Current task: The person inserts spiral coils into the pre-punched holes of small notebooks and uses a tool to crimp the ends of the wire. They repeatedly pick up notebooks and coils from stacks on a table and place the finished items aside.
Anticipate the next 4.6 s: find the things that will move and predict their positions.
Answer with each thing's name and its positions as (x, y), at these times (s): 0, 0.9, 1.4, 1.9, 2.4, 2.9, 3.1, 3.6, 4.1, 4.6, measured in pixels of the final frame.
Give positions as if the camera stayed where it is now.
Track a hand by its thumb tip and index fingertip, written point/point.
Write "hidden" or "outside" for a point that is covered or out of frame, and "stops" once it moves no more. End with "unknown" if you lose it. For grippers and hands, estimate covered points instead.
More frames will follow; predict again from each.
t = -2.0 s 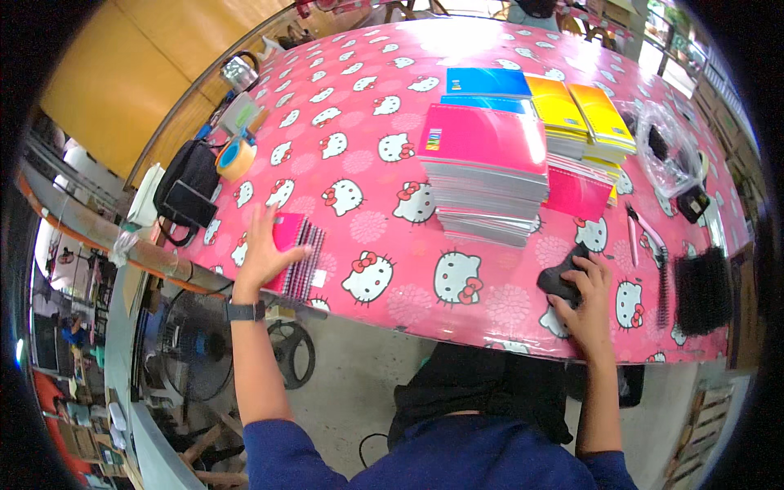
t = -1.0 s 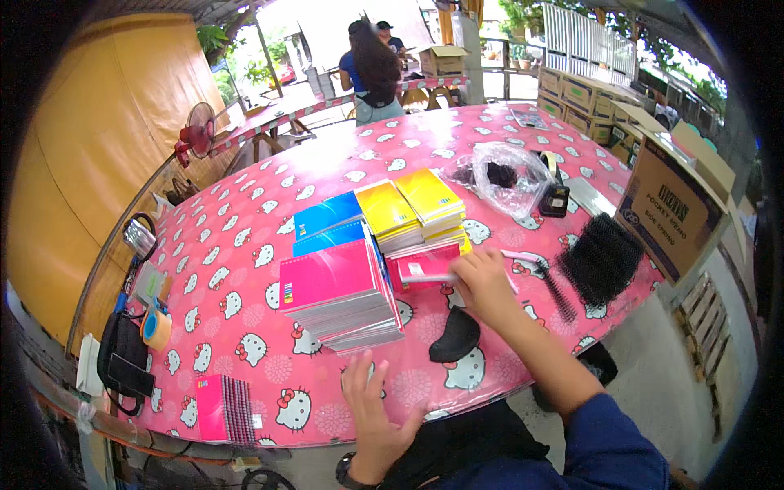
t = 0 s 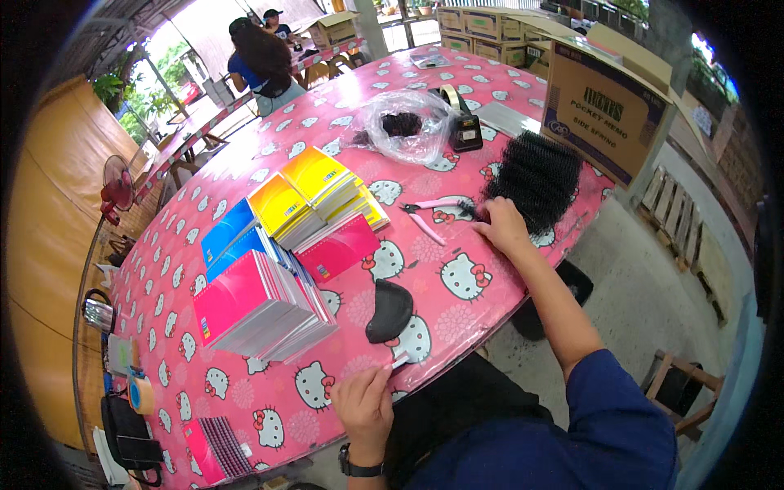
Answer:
black rubber pad: (390, 311) (390, 311) (390, 311) (390, 311) (391, 324) (400, 373) (393, 378) (369, 379) (350, 355) (351, 358)
pink pocket notebook: (382, 371) (374, 371) (378, 369) (359, 382) (364, 383) (366, 389) (363, 388) (356, 392) (368, 385) (371, 386)
black spiral coil: (480, 217) (444, 315) (429, 339) (427, 354) (442, 362) (428, 370) (425, 370) (411, 375) (392, 373) (383, 379)
left hand: (380, 381)/(385, 368) (381, 372)/(375, 362) (383, 373)/(377, 361) (405, 374)/(393, 360) (405, 378)/(392, 366) (387, 387)/(369, 370) (385, 388)/(354, 356) (365, 383)/(317, 368) (371, 384)/(341, 385) (376, 382)/(344, 382)
right hand: (484, 211)/(489, 199) (433, 327)/(412, 315) (422, 350)/(405, 343) (405, 351)/(385, 333) (401, 348)/(387, 319) (414, 379)/(398, 374) (415, 373)/(394, 373) (387, 372)/(369, 373) (358, 375)/(348, 359) (358, 372)/(347, 355)

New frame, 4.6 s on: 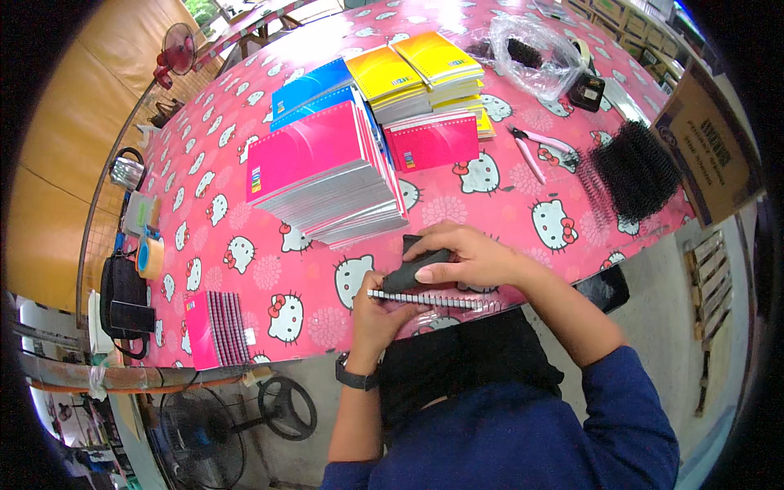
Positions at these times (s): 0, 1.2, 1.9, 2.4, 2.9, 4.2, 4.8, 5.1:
black rubber pad: (419, 265) (497, 224) stops
pink pocket notebook: (419, 303) (400, 316) (180, 330) (198, 330) stops
pink pocket notebook: (432, 142) (432, 142) (432, 142) (432, 142) (420, 141) (430, 292) stops
black spiral coil: (439, 300) (408, 306) (208, 325) stops
black spiral coil: hidden hidden hidden hidden hidden (578, 174) (499, 264) (490, 273)
left hand: (426, 301)/(392, 290) (403, 315)/(385, 309) (173, 359)/(158, 356) (188, 357)/(175, 354) (251, 327)/(203, 325) (436, 297)/(440, 288) (445, 295)/(440, 276) (446, 296)/(444, 280)
right hand: (423, 284)/(411, 260) (395, 330)/(390, 305) (416, 294)/(393, 247) (461, 225)/(458, 191) (450, 132)/(450, 123) (573, 175)/(578, 174) (499, 264)/(484, 252) (487, 272)/(474, 261)

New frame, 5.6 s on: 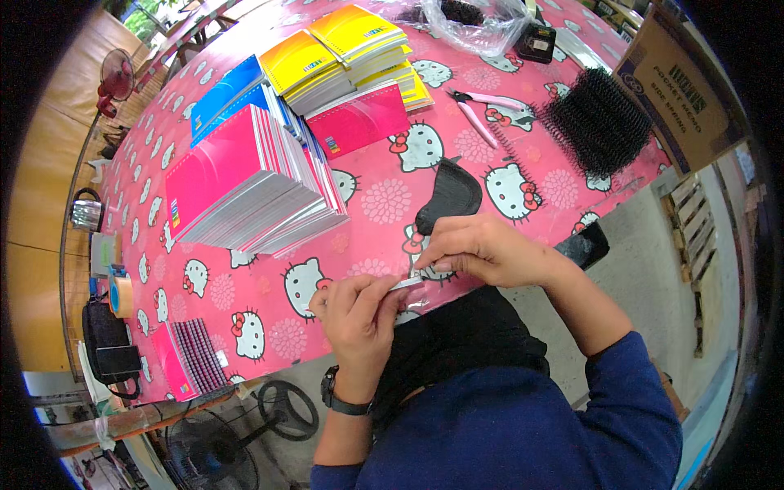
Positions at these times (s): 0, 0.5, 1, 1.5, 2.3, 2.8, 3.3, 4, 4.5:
black rubber pad: (451, 196) (451, 196) (448, 204) (439, 247) (416, 240) (398, 252) (382, 271) (390, 235) (406, 295)
pink pocket notebook: (387, 292) (389, 293) (375, 306) (370, 305) (367, 297) (371, 293) (371, 301) (375, 287) (360, 288)
black spiral coil: (441, 269) (445, 270) (473, 287) (460, 293) (432, 288) (436, 280) (425, 290) (427, 258) (417, 243)
left hand: (399, 292)/(394, 278) (401, 295)/(391, 279) (429, 305)/(412, 289) (401, 306)/(388, 291) (390, 291)/(339, 250) (383, 293)/(346, 282) (377, 288)/(346, 281) (371, 276)/(351, 268) (363, 281)/(349, 274)
right hand: (440, 268)/(424, 262) (435, 276)/(418, 260) (452, 232)/(446, 174) (458, 250)/(431, 241) (424, 278)/(410, 250) (411, 273)/(389, 261) (390, 286)/(373, 266) (409, 258)/(386, 233) (429, 328)/(394, 299)

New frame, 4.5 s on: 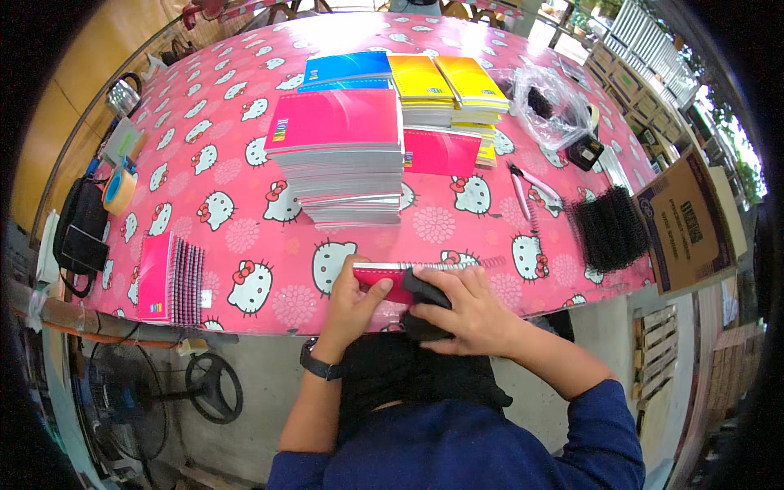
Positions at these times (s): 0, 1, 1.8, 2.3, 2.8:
black rubber pad: (425, 304) (413, 259) (457, 233) stops
pink pocket notebook: (398, 281) (411, 299) (407, 297) (304, 314) (195, 323)
black spiral coil: (451, 265) (439, 297) (410, 289) (309, 295) (190, 295)
left hand: (389, 280)/(375, 271) (394, 297)/(379, 280) (403, 294)/(391, 283) (321, 307)/(300, 301) (203, 314)/(186, 312)
right hand: (434, 338)/(422, 300) (417, 271)/(410, 261) (395, 308)/(401, 277) (298, 312)/(296, 288) (179, 314)/(175, 301)

